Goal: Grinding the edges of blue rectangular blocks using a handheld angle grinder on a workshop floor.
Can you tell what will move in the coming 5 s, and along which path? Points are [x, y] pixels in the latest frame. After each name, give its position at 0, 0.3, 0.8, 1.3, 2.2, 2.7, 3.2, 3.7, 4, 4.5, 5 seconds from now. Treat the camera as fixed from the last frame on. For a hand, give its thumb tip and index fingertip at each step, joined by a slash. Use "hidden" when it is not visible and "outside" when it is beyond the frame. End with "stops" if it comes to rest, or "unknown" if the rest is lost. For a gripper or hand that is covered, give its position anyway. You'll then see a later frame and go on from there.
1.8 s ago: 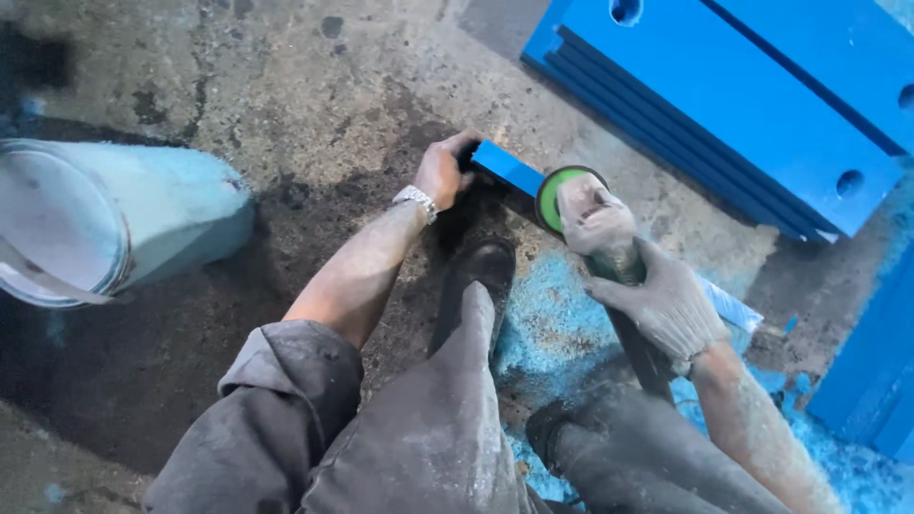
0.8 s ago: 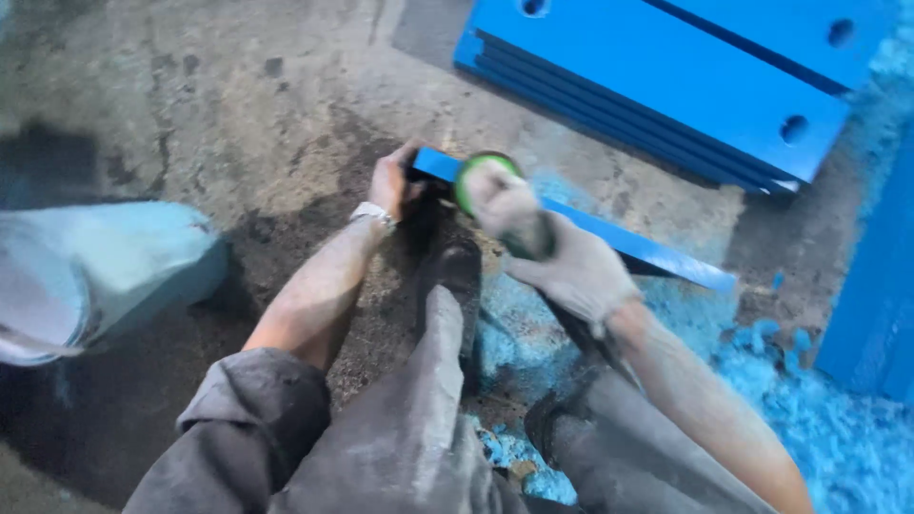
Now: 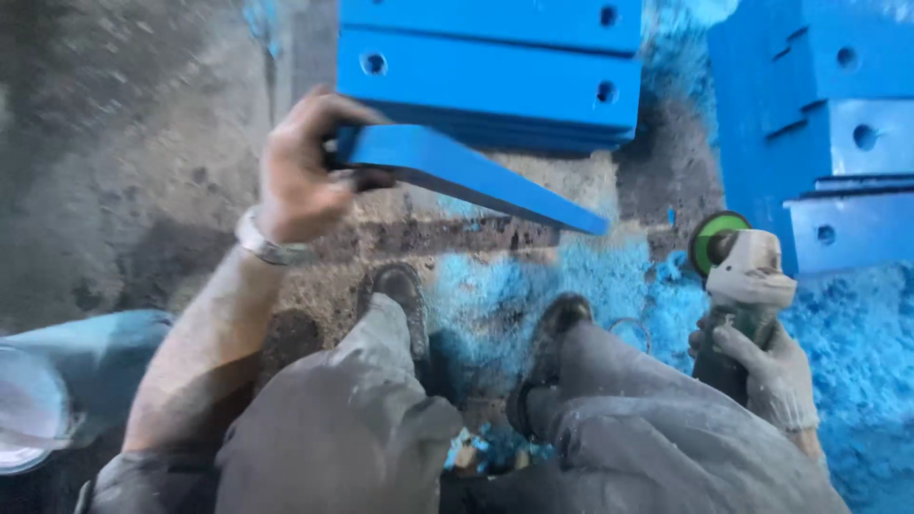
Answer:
angle grinder with green disc: [743, 293] [809, 281] [829, 350] [743, 327] [804, 348] [840, 365] [719, 316] [687, 298] [664, 289] [669, 320] [672, 353]
blue rectangular block with two holes: [471, 174] [557, 213] [625, 237] [586, 230] [633, 247] [651, 244] [645, 181] outside outside [527, 14] [527, 14]
blue rectangular block with two holes: [874, 138] [874, 138] [874, 138] [874, 138] [874, 138] [874, 138] [874, 138] [874, 138] [874, 138] [874, 138] outside
left hand: [399, 173]/[376, 125] [504, 191]/[537, 146] [538, 229]/[595, 174] [584, 238]/[605, 193] [571, 251]/[632, 202] [575, 238]/[603, 183] [529, 183]/[544, 156] outside outside [545, 58]/[562, 44] [756, 204]/[806, 170]
right hand: [726, 336]/[729, 312] [790, 350]/[791, 302] [807, 463]/[824, 389] [734, 444]/[758, 379] [762, 456]/[797, 379] [800, 446]/[832, 406] [701, 360]/[693, 344] [674, 330]/[669, 325] [650, 321]/[638, 318] [653, 346]/[646, 334] [659, 368]/[645, 358]

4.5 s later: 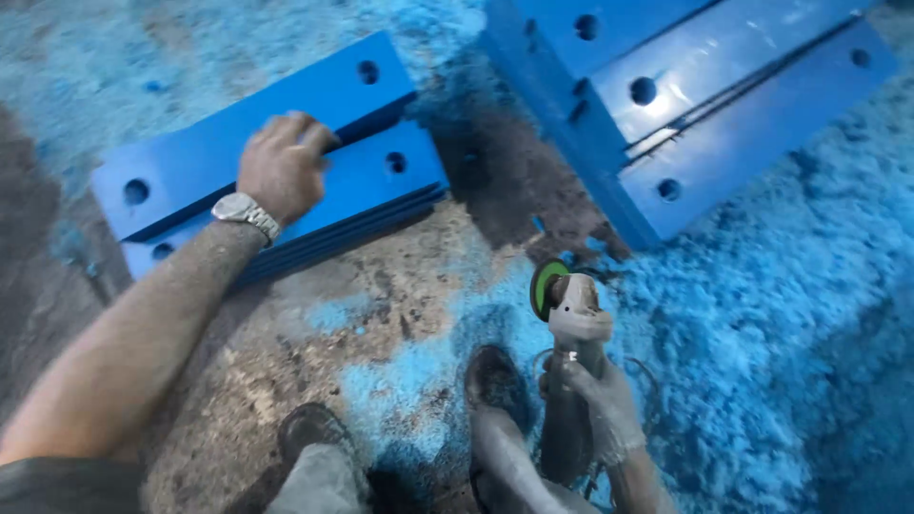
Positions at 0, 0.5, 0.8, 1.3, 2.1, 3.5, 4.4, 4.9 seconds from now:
angle grinder with green disc: [574, 331] [601, 355] [614, 354] [610, 352] [479, 344] [342, 374] [307, 382] [321, 394]
blue rectangular block with two holes: [735, 50] [725, 75] [683, 99] [498, 184] [339, 351] [324, 364] [354, 356] [353, 357]
left hand: [321, 157]/[328, 137] [611, 168]/[637, 114] [559, 192]/[593, 161] [361, 307]/[362, 268] [268, 396]/[258, 367] [280, 409]/[268, 379] [319, 398]/[300, 368] [319, 400]/[297, 370]
right hand: [567, 369]/[562, 353] [589, 381]/[580, 369] [600, 386]/[592, 374] [605, 397]/[590, 366] [486, 407]/[506, 365] [374, 408]/[380, 370] [322, 424]/[351, 372] [339, 432]/[365, 381]

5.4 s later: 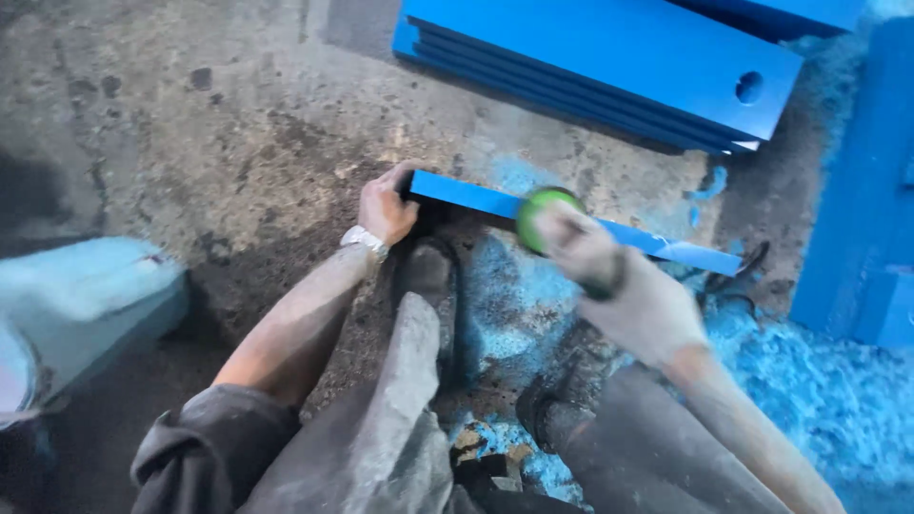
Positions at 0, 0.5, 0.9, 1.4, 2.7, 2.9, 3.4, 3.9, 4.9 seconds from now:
angle grinder with green disc: [578, 246] [620, 273] [660, 274] [640, 268] [758, 334] [750, 327] [666, 287] [625, 272] outside
blue rectangular block with two holes: [600, 228] [555, 223] [567, 227] [550, 223] [543, 226] [541, 226] [543, 221] [539, 223] [836, 317]
left hand: [415, 199]/[421, 167] [416, 195]/[426, 176] [419, 195]/[424, 179] [396, 204]/[398, 169] [398, 200]/[418, 175] [412, 195]/[413, 177] [406, 185]/[407, 169] [398, 198]/[411, 171] [730, 280]/[900, 274]
right hand: [575, 306]/[610, 274] [626, 336]/[630, 292] [646, 329]/[693, 315] [635, 315]/[656, 300] [719, 363]/[757, 379] [712, 355]/[752, 370] [646, 336]/[680, 328] [620, 331]/[644, 311] [866, 477]/outside

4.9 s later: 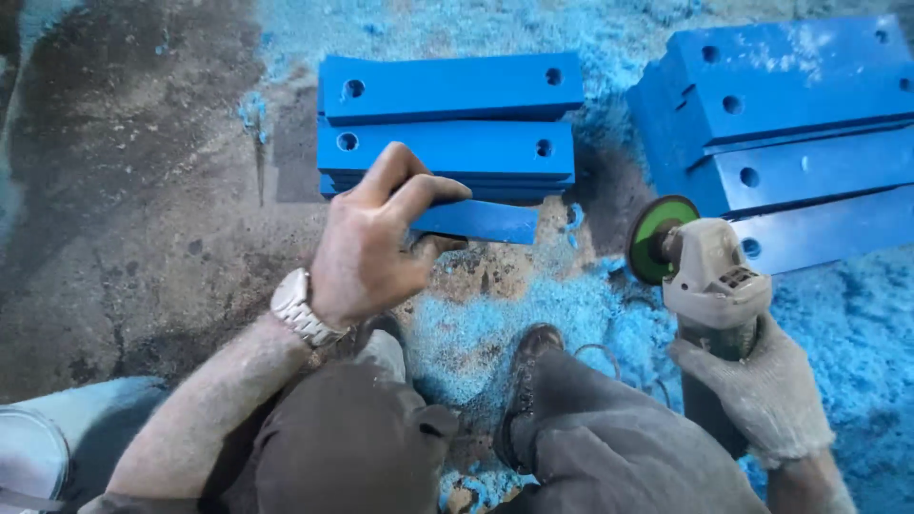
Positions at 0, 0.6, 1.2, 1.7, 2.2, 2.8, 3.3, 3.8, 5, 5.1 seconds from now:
angle grinder with green disc: [711, 286] [694, 296] [702, 290] [685, 282] [730, 291] [643, 278] [775, 330] [708, 335] [584, 269] [610, 272]
blue rectangular block with two holes: [474, 221] [519, 229] [525, 230] [519, 237] [526, 233] [498, 238] [568, 212] [482, 245] [462, 260] [461, 257]
left hand: [431, 227]/[457, 187] [459, 245]/[484, 203] [479, 243]/[494, 207] [498, 249]/[509, 213] [479, 241]/[490, 203] [507, 257]/[511, 216] [497, 230]/[487, 201] [460, 254]/[468, 234] [405, 272]/[409, 247] [402, 258]/[408, 238]
right hand: [674, 358]/[708, 328] [677, 389]/[722, 334] [699, 386]/[747, 331] [688, 380]/[737, 320] [718, 382]/[771, 348] [647, 381]/[676, 294] [735, 389]/[762, 370] [681, 374]/[696, 369] [552, 303]/[599, 293] [599, 308]/[633, 301]

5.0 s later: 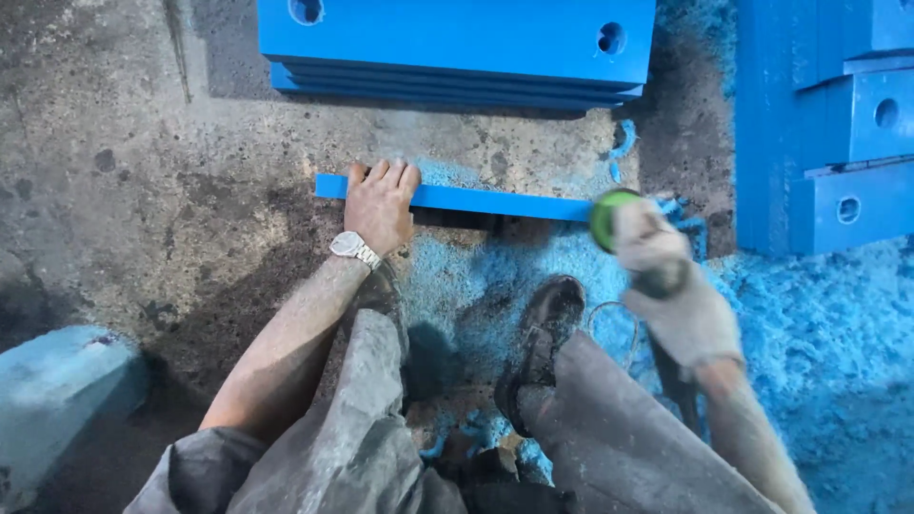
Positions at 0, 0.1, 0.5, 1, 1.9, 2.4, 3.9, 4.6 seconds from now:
angle grinder with green disc: [646, 246] [675, 246] [510, 228] [598, 234] [397, 217] [459, 225] [826, 300] [903, 367]
blue rectangular block with two holes: [478, 201] [479, 200] [474, 199] [461, 205] [496, 209] [489, 214] [567, 214] [661, 270]
left hand: [404, 212]/[410, 183] [400, 197]/[409, 171] [394, 210]/[400, 181] [324, 207]/[320, 184] [333, 220]/[332, 189] [331, 224]/[332, 195] [549, 219]/[544, 166] [624, 286]/[653, 241]
right hand: [598, 292]/[654, 272] [653, 296]/[695, 285] [506, 275]/[546, 240] [585, 284]/[630, 274] [412, 260]/[448, 239] [465, 285]/[509, 253] [765, 358]/[808, 335] [844, 499]/outside

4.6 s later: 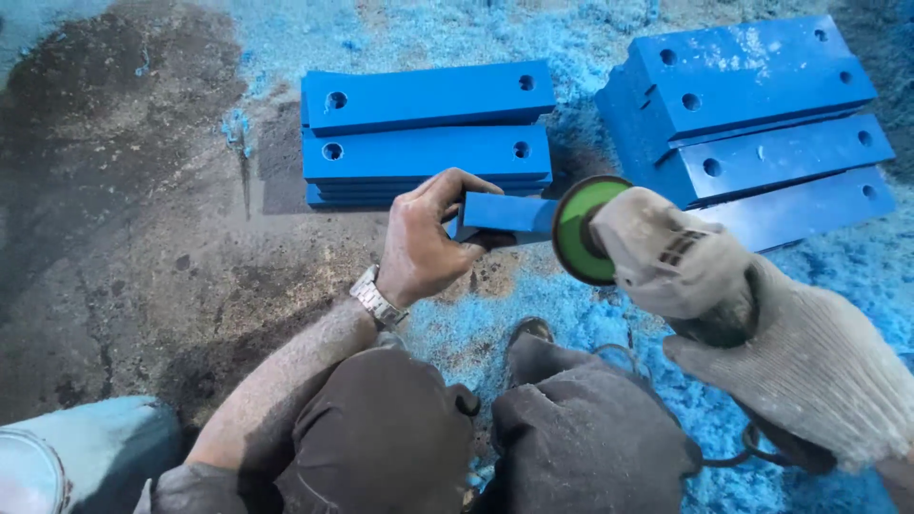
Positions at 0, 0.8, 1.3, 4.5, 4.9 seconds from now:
angle grinder with green disc: [668, 264] [762, 246] [665, 318] [631, 370] [584, 318]
blue rectangular block with two holes: [506, 217] [537, 215] [529, 169] [419, 170] [419, 170]
blue rectangular block with two holes: [800, 208] [800, 208] [800, 208] [500, 264] [455, 273]
left hand: [495, 235]/[491, 197] [507, 240]/[494, 197] [472, 228]/[456, 204] [373, 300]/[383, 278] [337, 317]/[334, 293]
right hand: [668, 357]/[725, 299] [719, 317]/[761, 289] [639, 356]/[645, 348] [610, 486]/[604, 459] [564, 365]/[584, 346]

